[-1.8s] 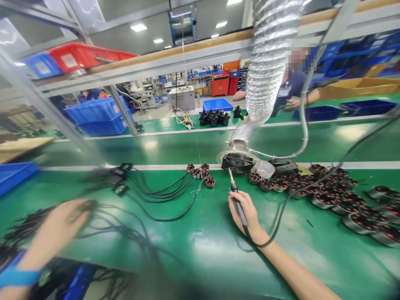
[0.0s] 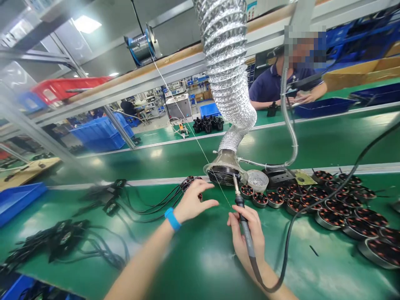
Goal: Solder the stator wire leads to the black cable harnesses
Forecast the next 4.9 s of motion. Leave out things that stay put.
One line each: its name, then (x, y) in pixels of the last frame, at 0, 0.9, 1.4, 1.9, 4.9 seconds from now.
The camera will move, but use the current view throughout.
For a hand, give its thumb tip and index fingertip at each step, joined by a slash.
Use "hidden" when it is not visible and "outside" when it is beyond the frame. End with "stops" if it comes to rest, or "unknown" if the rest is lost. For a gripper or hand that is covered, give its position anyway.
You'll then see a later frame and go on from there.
bunch of stators with attached cables: (189, 183) (196, 187) (195, 186) (190, 185) (146, 166)
thin solder wire: (209, 165) (208, 166) (205, 166) (201, 166) hidden
left hand: (218, 203)/(213, 187) (206, 205)/(200, 182) (199, 203)/(200, 182) (202, 198)/(197, 181) (127, 176)/(122, 177)

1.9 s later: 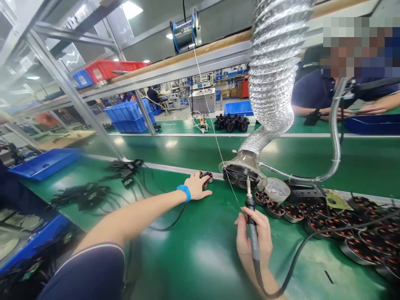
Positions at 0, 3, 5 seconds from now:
bundle of black cable harnesses: (91, 196) (91, 196) (102, 201)
bunch of stators with attached cables: (204, 178) (155, 153) (155, 153)
left hand: (212, 194)/(209, 177) (145, 158)/(141, 158) (107, 182)/(101, 180)

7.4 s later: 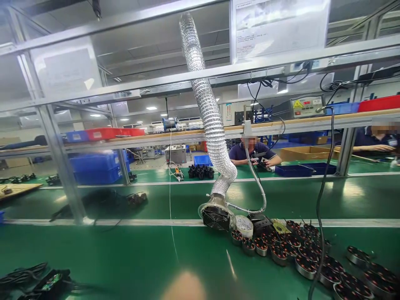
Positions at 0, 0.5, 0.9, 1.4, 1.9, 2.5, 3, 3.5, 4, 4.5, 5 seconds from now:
soldering iron: (237, 295) (223, 277) (257, 271) (245, 244) (229, 275) (220, 272) (213, 262) (213, 261) (220, 264) stops
copper-wound stator: (237, 238) (237, 238) (240, 240) (244, 244) (222, 278) (211, 280) (205, 270) stops
thin solder wire: (171, 212) (166, 222) (145, 237) (156, 239) (168, 226) (173, 223) (169, 223) (171, 226) (183, 214) (178, 227) (176, 224)
left hand: (208, 290)/(203, 299) outside outside outside (198, 263)/(202, 273) (204, 263)/(205, 271) (197, 259)/(193, 269) (200, 264)/(195, 277) (212, 256)/(210, 263) (211, 256)/(208, 268) (210, 266)/(210, 276)

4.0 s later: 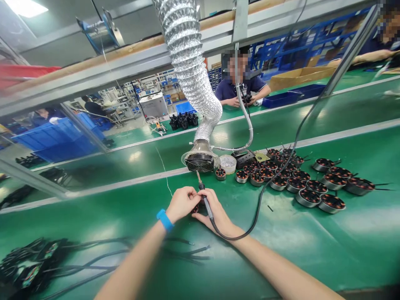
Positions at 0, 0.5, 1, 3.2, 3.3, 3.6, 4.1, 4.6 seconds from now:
soldering iron: (206, 201) (204, 202) (205, 202) hidden (200, 205) (199, 200) (195, 195) (197, 201)
copper-wound stator: (196, 206) (193, 206) (195, 206) hidden (183, 211) (186, 207) (182, 206) hidden
thin solder wire: (164, 168) (161, 182) (158, 180) (147, 190) (150, 195) (144, 184) (148, 175) (162, 172)
left hand: (199, 196)/(197, 202) (197, 197)/(195, 206) (197, 205)/(197, 212) (190, 261)/(188, 248) (196, 265)/(194, 253) (182, 217)/(185, 217) (181, 201)/(182, 210) (180, 210)/(186, 207)

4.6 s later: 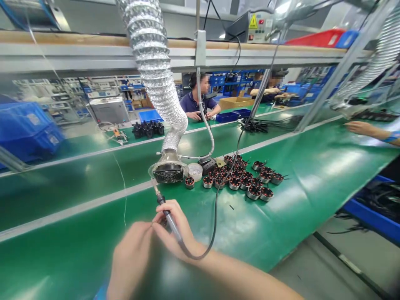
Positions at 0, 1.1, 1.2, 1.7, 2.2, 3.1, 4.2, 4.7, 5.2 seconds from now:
soldering iron: (169, 217) (167, 223) (167, 224) (159, 229) (162, 225) (185, 220) (181, 216) (160, 222) (158, 221)
copper-wound stator: hidden (155, 221) (155, 221) (149, 235) (151, 229) (158, 221) (158, 221) (151, 226) (149, 228)
thin solder wire: (124, 190) (116, 197) (115, 198) (113, 203) (105, 210) stops
left hand: (149, 232)/(156, 228) (149, 224)/(150, 232) (149, 224)/(150, 230) (157, 232)/(157, 237) (150, 229)/(147, 240) (149, 227)/(149, 233) (149, 225)/(149, 232) (147, 221)/(147, 231) (146, 224)/(149, 231)
right hand: (156, 226)/(156, 212) (155, 224)/(159, 222) (154, 225)/(158, 224) (151, 232)/(147, 230) (154, 228)/(150, 225) (171, 218)/(168, 227) (170, 213)/(166, 209) (154, 232)/(150, 216) (153, 224)/(146, 216)

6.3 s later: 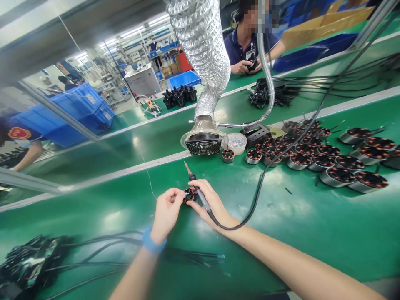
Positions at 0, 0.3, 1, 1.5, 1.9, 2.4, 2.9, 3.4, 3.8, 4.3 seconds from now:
soldering iron: (200, 193) (199, 192) (229, 200) (232, 197) (228, 197) (232, 196) (228, 198) (208, 198) (194, 198) (200, 194)
right hand: (190, 201)/(188, 185) (189, 202)/(188, 185) (212, 193)/(206, 200) (214, 189)/(207, 195) (212, 190)/(206, 197) (214, 188)/(207, 193) (211, 190)/(204, 192) (197, 192)/(190, 186) (191, 196)/(179, 185) (194, 194)/(184, 184)

